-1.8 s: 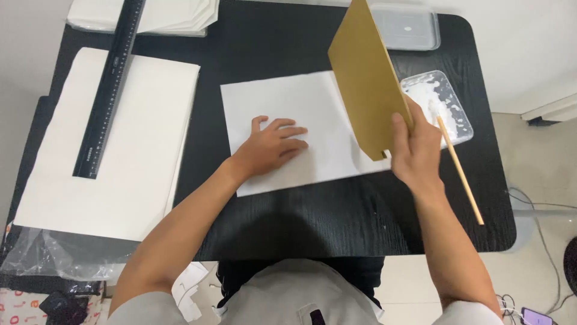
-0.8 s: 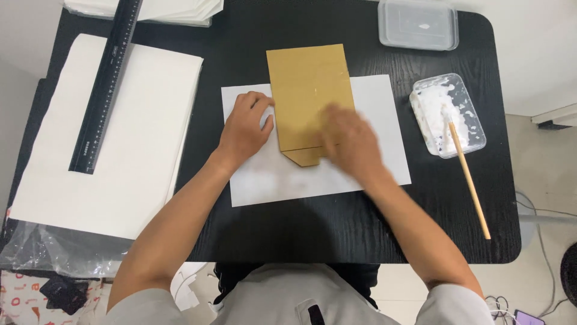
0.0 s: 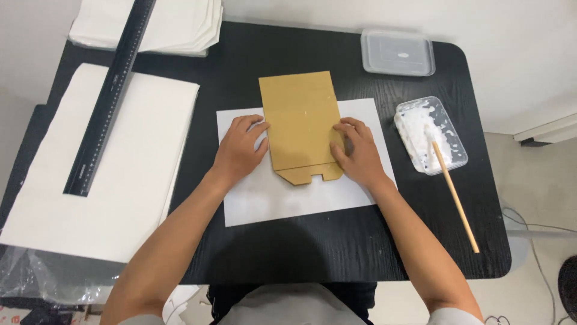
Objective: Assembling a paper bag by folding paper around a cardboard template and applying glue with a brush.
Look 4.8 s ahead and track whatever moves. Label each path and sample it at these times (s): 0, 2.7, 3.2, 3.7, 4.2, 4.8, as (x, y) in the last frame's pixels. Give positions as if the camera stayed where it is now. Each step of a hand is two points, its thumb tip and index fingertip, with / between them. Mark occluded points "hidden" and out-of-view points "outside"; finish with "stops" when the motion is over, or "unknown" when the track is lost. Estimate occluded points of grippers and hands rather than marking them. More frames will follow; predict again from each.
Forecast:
left hand: (265, 138)/(267, 125) (279, 145)/(275, 133) (280, 146)/(275, 132) (275, 140)/(273, 124) (266, 134)/(266, 120) (261, 135)/(260, 125)

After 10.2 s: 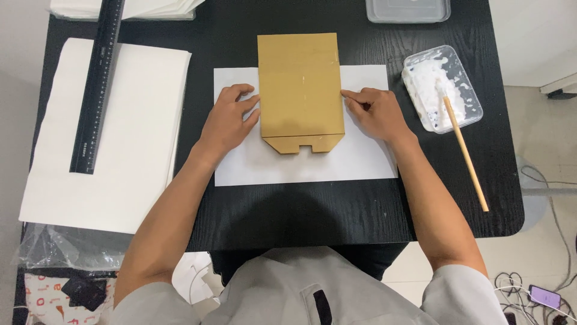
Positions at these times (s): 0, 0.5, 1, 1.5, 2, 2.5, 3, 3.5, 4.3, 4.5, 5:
white paper sheet: (304, 123) (304, 123) (304, 123) (304, 123) (305, 122) (314, 122) (316, 122) (315, 122) (316, 120) (315, 120) (303, 123)
left hand: (257, 111)/(259, 98) (258, 110)/(258, 98) (257, 111)/(259, 99) (246, 103)/(223, 85) (238, 94)/(236, 86) (311, 107)/(297, 99) (288, 107)/(293, 92) (287, 112)/(296, 103) (284, 114)/(296, 103) (286, 112)/(296, 103) (290, 116)/(297, 102)
right hand: (350, 100)/(343, 93) (351, 99)/(343, 93) (349, 99)/(342, 93) (349, 103)/(346, 90) (347, 105)/(344, 90) (343, 107)/(342, 92) (341, 109)/(342, 95) (341, 108)/(342, 94) (372, 100)/(413, 57) (378, 99)/(382, 102) (306, 105)/(310, 114)

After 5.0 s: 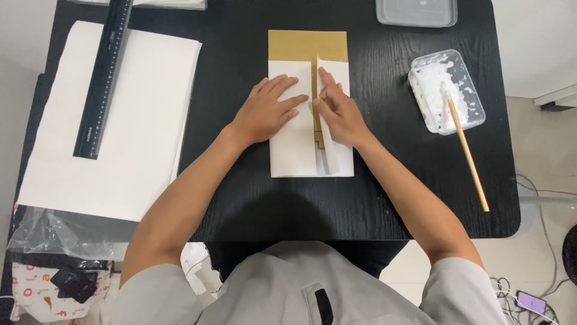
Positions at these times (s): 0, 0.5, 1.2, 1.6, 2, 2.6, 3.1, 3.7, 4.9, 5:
left hand: (299, 111)/(306, 97) (297, 110)/(302, 92) (295, 111)/(298, 93) (300, 110)/(299, 92) (298, 111)/(297, 93) (263, 91)/(281, 82) (237, 163)/(274, 158) (272, 113)/(282, 113) (280, 100)/(306, 99) (280, 101)/(306, 99)
right hand: (316, 100)/(320, 108) (293, 111)/(302, 112) (367, 64)/(361, 43) (359, 100)/(348, 78) (305, 104)/(312, 80) (297, 105)/(299, 77) (297, 106)/(300, 77) (305, 103)/(301, 78) (312, 173)/(342, 133) (314, 186)/(342, 145)

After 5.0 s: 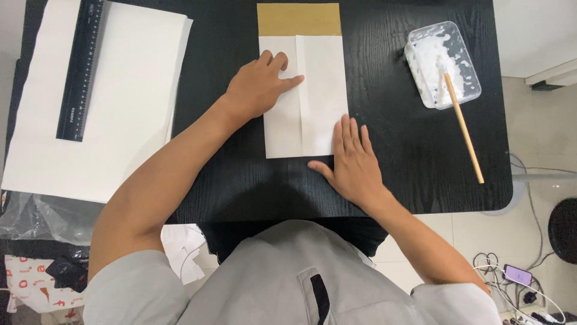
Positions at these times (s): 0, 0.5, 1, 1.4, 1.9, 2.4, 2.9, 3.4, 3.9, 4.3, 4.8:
brown cardboard template: (301, 52) (298, 58) (295, 63) (299, 65) (298, 63) (297, 60) (284, 60) (276, 66) (274, 66) stops
white paper sheet: (304, 95) (300, 102) (301, 101) (323, 99) (326, 98) (323, 97) (315, 91) (310, 94) stops
wooden glue brush: (462, 121) (462, 121) (462, 121) (462, 121) (515, 92) (509, 41) (511, 35) (478, 34) (502, 31) (553, 35) (450, 24)
left hand: (273, 78)/(299, 76) (266, 84)/(296, 81) (263, 86)/(294, 69) (271, 84)/(284, 82) (329, 77)/(338, 79) (339, 77)/(335, 80) (324, 68)/(321, 72) (324, 71)/(315, 68) (324, 72)/(317, 64) (324, 72)/(325, 58) (325, 72)/(331, 57)
right hand: (310, 165)/(338, 122) (330, 193)/(342, 166) (330, 181)/(344, 149) (373, 168)/(391, 146) (460, 102)/(512, 90) (511, 31)/(496, 51) (521, 34)/(512, 49) (506, 36)/(489, 46) (519, 27)/(499, 42) (537, 25)/(532, 33) (423, 14)/(419, 17)

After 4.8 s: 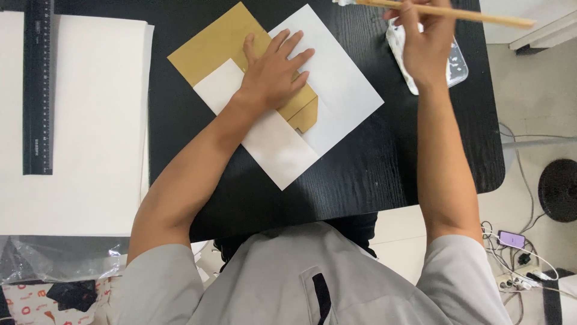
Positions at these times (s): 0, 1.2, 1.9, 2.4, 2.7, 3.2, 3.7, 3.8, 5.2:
wooden glue brush: (435, 11) (385, 24) (392, 34) (399, 46) (405, 53) (410, 65) (418, 79) (420, 83) (450, 120)
right hand: outside/(401, 4) (365, 15)/(364, 18) (367, 25)/(368, 28) (374, 35)/(375, 39) (379, 42)/(381, 46) (385, 52)/(386, 55) (393, 64)/(393, 66) (395, 67)/(395, 70) (423, 104)/(420, 105)

